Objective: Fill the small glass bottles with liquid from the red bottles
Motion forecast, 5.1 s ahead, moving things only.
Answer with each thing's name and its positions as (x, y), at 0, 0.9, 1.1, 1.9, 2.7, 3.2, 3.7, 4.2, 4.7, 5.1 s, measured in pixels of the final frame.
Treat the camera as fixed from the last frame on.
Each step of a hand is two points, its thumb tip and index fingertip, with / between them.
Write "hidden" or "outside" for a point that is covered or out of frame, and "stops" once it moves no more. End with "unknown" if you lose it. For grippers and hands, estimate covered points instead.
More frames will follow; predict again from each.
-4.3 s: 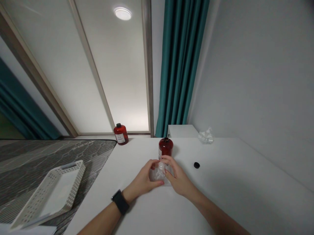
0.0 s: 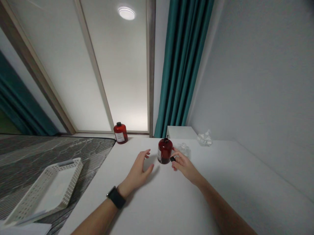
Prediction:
red bottle with white label: (165, 151) (151, 157) (150, 158) (160, 170) (164, 172) stops
black bottle cap: (173, 159) (163, 168) (163, 168) (173, 158) (165, 160) stops
left hand: (151, 164)/(151, 151) (148, 160)/(146, 145) (149, 162)/(146, 146) (161, 179)/(156, 158) (164, 181)/(160, 160) (162, 180)/(162, 158) (162, 180)/(163, 158) (162, 180)/(165, 161) stops
right hand: (171, 163)/(172, 160) (161, 170)/(163, 169) (161, 170)/(163, 169) (172, 159)/(170, 155) (166, 165)/(167, 162) (167, 166)/(167, 161) (167, 166)/(170, 150) (167, 167)/(168, 153) stops

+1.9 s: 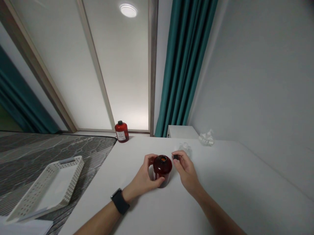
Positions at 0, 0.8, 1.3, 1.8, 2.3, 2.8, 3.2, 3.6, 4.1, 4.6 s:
black bottle cap: (176, 157) (168, 160) stops
left hand: (162, 178)/(158, 158) (166, 181)/(162, 160) (163, 179)/(164, 158) stops
right hand: (174, 159)/(172, 155) (168, 165)/(170, 161) (169, 166)/(170, 160) (169, 166)/(173, 150) (169, 166)/(170, 152) (170, 166)/(169, 154) stops

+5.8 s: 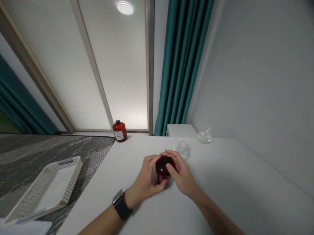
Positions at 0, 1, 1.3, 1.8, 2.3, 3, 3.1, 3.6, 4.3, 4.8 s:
red bottle with white label: (164, 171) (164, 172) (165, 172) (165, 173) (164, 174) (162, 170) (160, 168) (158, 166) (154, 162) (154, 162)
black bottle cap: (166, 160) (166, 160) (166, 160) (166, 159) (165, 158) (163, 157) (161, 156) (160, 154) (156, 151) (155, 150)
left hand: (162, 179)/(161, 156) (162, 180)/(163, 158) (161, 175)/(163, 158) (171, 162)/(165, 160) (175, 165)/(167, 159) (156, 155)/(158, 154) (152, 156)/(156, 154) (149, 162)/(153, 160) (146, 162)/(149, 155) (148, 169)/(148, 155)
right hand: (167, 163)/(165, 152) (170, 161)/(169, 151) (172, 160)/(167, 154) (172, 161)/(168, 152) (165, 171)/(168, 148) (167, 166)/(170, 147) (167, 165)/(169, 147) (168, 161)/(164, 154) (160, 159)/(159, 149) (163, 163)/(162, 152)

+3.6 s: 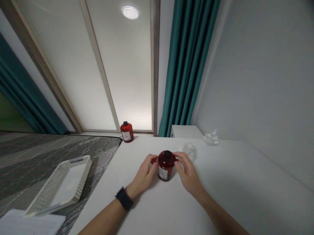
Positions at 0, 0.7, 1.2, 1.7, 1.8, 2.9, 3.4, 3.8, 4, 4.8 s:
small clear glass bottle: (190, 151) (190, 151) (190, 151) (190, 151) (190, 151) (184, 156) (169, 171) (167, 175) stops
red bottle with white label: (166, 166) (162, 162) (162, 162) (162, 162) (162, 162) (161, 152) (160, 145) (159, 145) (159, 145) (147, 137)
black bottle cap: (167, 154) (163, 151) (162, 150) (163, 150) (163, 150) (161, 141) (159, 135) (159, 135) (159, 135) (147, 128)
left hand: (157, 162)/(161, 160) (154, 162)/(157, 155) (156, 168)/(156, 155) (154, 164)/(156, 157) (153, 165)/(157, 158) (157, 162)/(167, 153) (156, 154)/(164, 144) (145, 154)/(148, 148) (145, 157)/(148, 156) (146, 162)/(148, 163)
right hand: (175, 161)/(172, 155) (168, 159)/(166, 150) (171, 163)/(169, 152) (174, 164)/(172, 153) (180, 161)/(178, 151) (183, 163)/(186, 144) (170, 182)/(170, 153) (178, 162)/(176, 150) (175, 160)/(172, 150) (148, 134)/(148, 129)

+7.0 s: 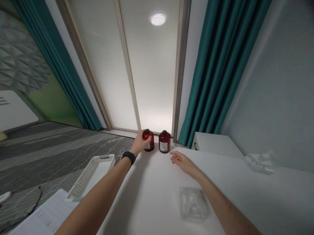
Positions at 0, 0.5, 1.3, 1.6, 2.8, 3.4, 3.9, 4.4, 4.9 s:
small clear glass bottle: (193, 203) (193, 203) (193, 203) (193, 203) (204, 186) (207, 172) (207, 168) stops
red bottle with white label: (148, 140) (151, 164) (154, 169) (156, 171) (163, 180) (168, 184) (176, 187) (191, 191) (189, 192)
black bottle cap: (147, 131) (150, 152) (153, 158) (156, 159) (163, 168) (169, 172) (177, 174) (193, 179) (200, 196)
left hand: (150, 137)/(148, 132) (152, 163)/(152, 151) (155, 168)/(153, 154) (157, 171)/(154, 156) (164, 180)/(163, 163) (170, 185)/(169, 167) (178, 189)/(176, 168) (196, 195)/(187, 170) (196, 202)/(194, 180)
right hand: (171, 159)/(170, 155) (172, 158)/(170, 155) (174, 153)/(170, 148) (179, 172)/(173, 168) (202, 193)/(201, 172) (205, 174)/(205, 162) (212, 182)/(206, 171) (206, 192)/(195, 178) (203, 199)/(194, 183)

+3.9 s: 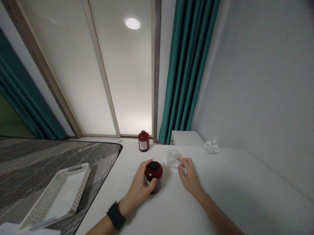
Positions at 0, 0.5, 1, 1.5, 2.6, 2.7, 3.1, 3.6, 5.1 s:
red bottle with white label: (154, 177) (166, 177) (164, 177) (165, 177) (166, 177) (166, 178) (168, 179) (167, 180) (154, 166)
black bottle cap: (154, 166) (166, 166) (170, 177) (174, 177) (175, 175) (176, 177) (176, 177) (176, 177) (176, 167)
left hand: (154, 177)/(152, 161) (168, 178)/(161, 161) (168, 183)/(165, 166) (168, 184)/(167, 167) (169, 186)/(167, 166) (169, 186)/(168, 167) (170, 187)/(169, 168) (170, 188)/(168, 168) (156, 168)/(151, 154)
right hand: (180, 166)/(176, 159) (177, 175)/(168, 167) (174, 180)/(166, 170) (172, 178)/(172, 175) (174, 177)/(173, 165) (175, 178)/(173, 167) (173, 178)/(172, 171) (174, 180)/(173, 174) (177, 169)/(176, 167)

